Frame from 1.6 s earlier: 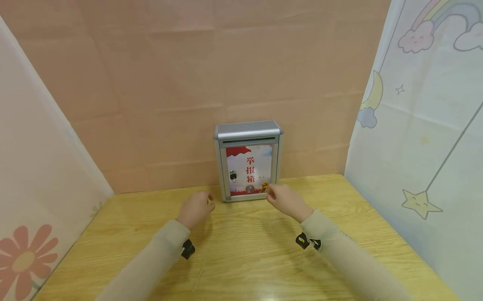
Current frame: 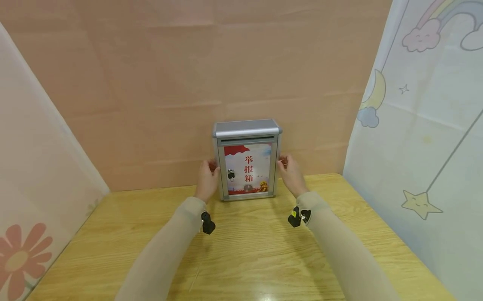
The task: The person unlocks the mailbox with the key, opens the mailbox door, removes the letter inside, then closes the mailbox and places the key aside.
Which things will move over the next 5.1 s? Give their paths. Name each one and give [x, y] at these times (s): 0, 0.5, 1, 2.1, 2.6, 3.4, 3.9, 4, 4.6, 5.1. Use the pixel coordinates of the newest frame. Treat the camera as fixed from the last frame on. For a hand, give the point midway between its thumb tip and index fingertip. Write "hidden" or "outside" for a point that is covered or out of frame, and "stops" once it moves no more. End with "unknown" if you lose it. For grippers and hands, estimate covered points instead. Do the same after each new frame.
small black-headed key: [231, 175] [231, 175] [230, 176] [237, 181] [239, 181] [240, 186] [259, 205] [266, 208] [310, 206] hidden
silver-framed mailbox door with red lettering: [248, 168] [248, 168] [248, 168] [248, 168] [248, 168] [252, 176] [261, 185] [265, 186] [288, 188] [295, 187]
left hand: [219, 166] [219, 165] [219, 166] [226, 173] [226, 173] [225, 175] stops
right hand: [283, 160] [259, 164] [232, 178] [241, 188] [241, 186] [243, 193] [266, 212] [274, 214] [314, 208] [322, 205]

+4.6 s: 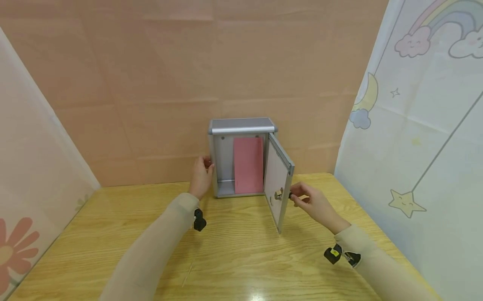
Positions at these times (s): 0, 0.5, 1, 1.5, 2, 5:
left hand: [214, 162] [214, 162] [215, 162] [236, 164] [239, 166] unknown

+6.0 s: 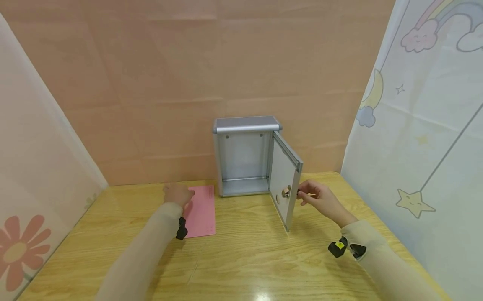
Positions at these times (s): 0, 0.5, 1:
left hand: [188, 187] [219, 160] [218, 164]

